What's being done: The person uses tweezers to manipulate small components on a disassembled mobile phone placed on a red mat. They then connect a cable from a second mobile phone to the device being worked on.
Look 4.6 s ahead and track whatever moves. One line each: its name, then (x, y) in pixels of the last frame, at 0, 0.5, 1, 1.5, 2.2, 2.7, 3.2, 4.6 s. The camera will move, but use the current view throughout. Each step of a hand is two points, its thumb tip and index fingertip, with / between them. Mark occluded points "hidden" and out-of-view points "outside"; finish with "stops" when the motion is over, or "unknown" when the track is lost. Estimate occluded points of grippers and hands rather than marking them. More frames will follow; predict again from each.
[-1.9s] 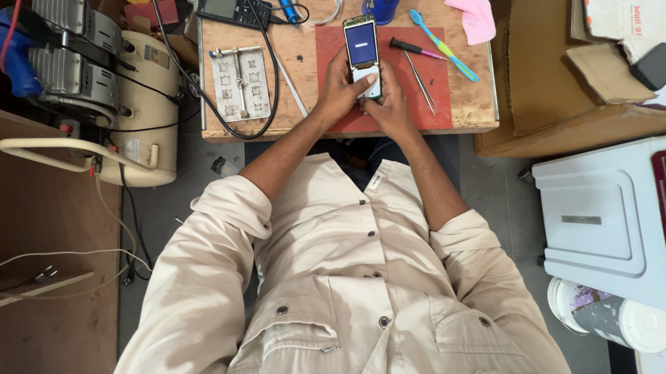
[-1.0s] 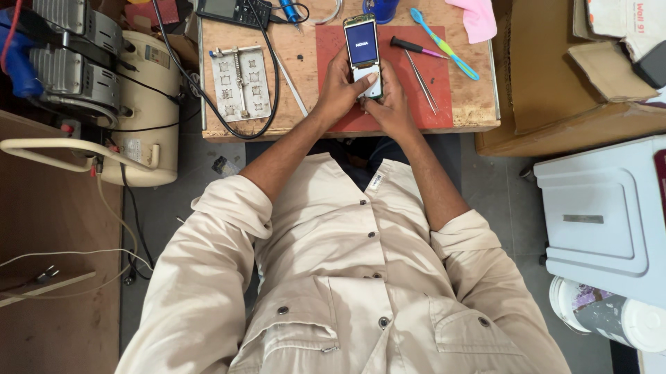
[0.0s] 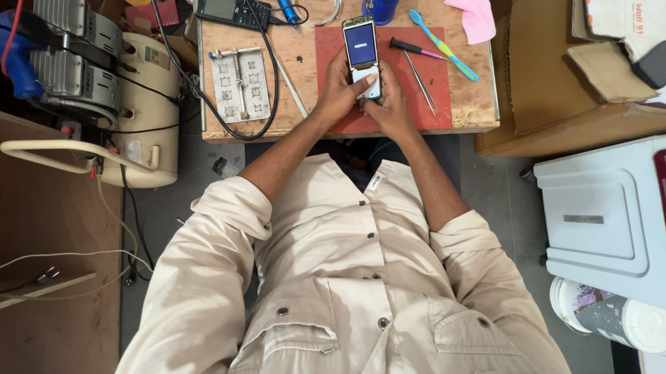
disassembled Nokia phone: (362, 59) (362, 58) (363, 58) (368, 57) (353, 60) (360, 78) (368, 94) (373, 93)
left hand: (375, 76)/(370, 53) (375, 76)/(370, 52) (376, 76)/(370, 54) (378, 79)/(372, 50) (360, 76)/(356, 69) (363, 91)/(356, 81) (365, 108)/(355, 101) (370, 107)/(362, 98)
right hand: (365, 100)/(364, 60) (365, 102)/(364, 62) (365, 100)/(366, 60) (364, 100)/(367, 59) (363, 95)/(363, 72) (380, 44)/(375, 36) (300, 5)/(277, 3) (295, 17)/(275, 16)

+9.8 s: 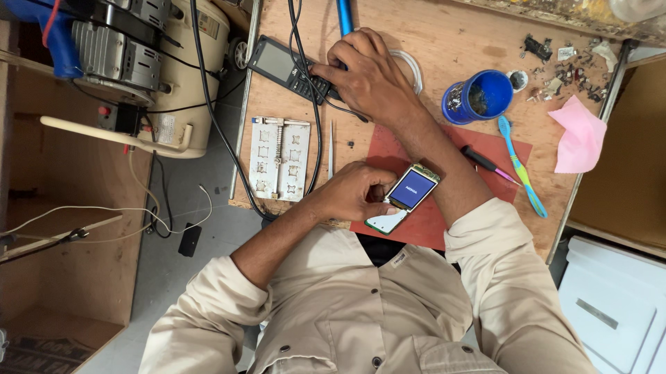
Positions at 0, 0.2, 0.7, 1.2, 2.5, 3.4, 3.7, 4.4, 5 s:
disassembled Nokia phone: (403, 198) (403, 199) (401, 199) (401, 199) (403, 199) (390, 152) (394, 157) (400, 167) (413, 181)
left hand: (392, 214)/(380, 199) (392, 214)/(381, 200) (392, 214)/(383, 199) (392, 214)/(381, 199) (395, 215)/(382, 200) (391, 167)/(391, 153) (392, 173)/(390, 163) (392, 180)/(387, 167) (332, 130)/(326, 125)
right hand: (333, 76)/(315, 73) (334, 75)/(314, 72) (333, 76)/(314, 72) (333, 77)/(314, 73) (351, 74)/(327, 58) (376, 49)/(358, 28) (384, 162)/(383, 93) (392, 175)/(405, 127) (407, 158)/(410, 137)

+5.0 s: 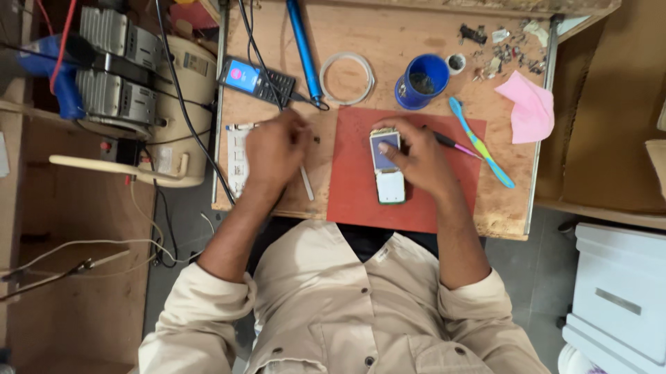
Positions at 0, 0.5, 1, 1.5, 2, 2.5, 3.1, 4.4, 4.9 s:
disassembled Nokia phone: (388, 166) (382, 166) (382, 166) (382, 165) (384, 167) (388, 159) (412, 169) (411, 172) (410, 174)
black Jio keypad phone: (257, 82) (258, 76) (283, 68) (285, 64) (287, 72) (310, 118) (369, 174) stops
left hand: (307, 128)/(302, 124) (276, 84)/(207, 58) (285, 97)/(251, 39) (306, 72)/(263, 29) (300, 82)/(247, 40) (310, 123)/(305, 117) (360, 181)/(357, 175) stops
right hand: (380, 145)/(380, 126) (375, 142)/(372, 129) (382, 131)/(379, 126) (381, 132)/(379, 124) (382, 134)/(379, 126) (392, 127)/(388, 120) (417, 132)/(413, 129) (409, 134)/(408, 128) (368, 174)/(378, 142)

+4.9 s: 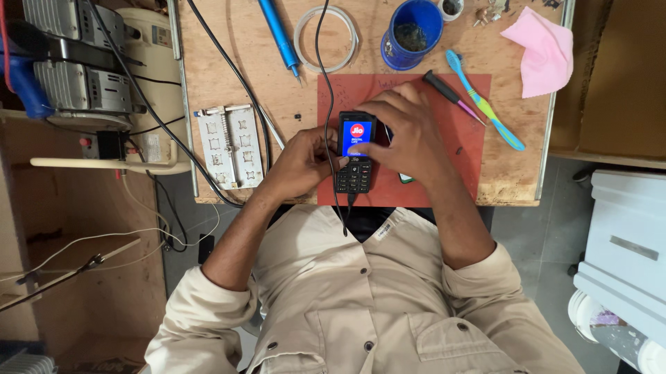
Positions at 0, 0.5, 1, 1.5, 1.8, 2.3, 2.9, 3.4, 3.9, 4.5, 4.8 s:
left hand: (348, 162)/(347, 152) (349, 166)/(341, 158) (348, 167)/(346, 160) (344, 168)/(347, 160) (343, 169)/(344, 164) (346, 172)/(347, 160) (316, 146)/(311, 134) (369, 171)/(354, 146) (361, 165)/(354, 152) (361, 169)/(357, 158) (359, 163)/(354, 157)
right hand: (355, 149)/(362, 111) (351, 149)/(367, 120) (391, 96)/(394, 96) (400, 95)/(401, 110) (398, 95)/(397, 106) (395, 96)/(393, 106) (474, 115)/(467, 113) (359, 208)/(363, 201) (367, 213)/(365, 207) (367, 210)/(368, 208) (366, 212)/(363, 197)

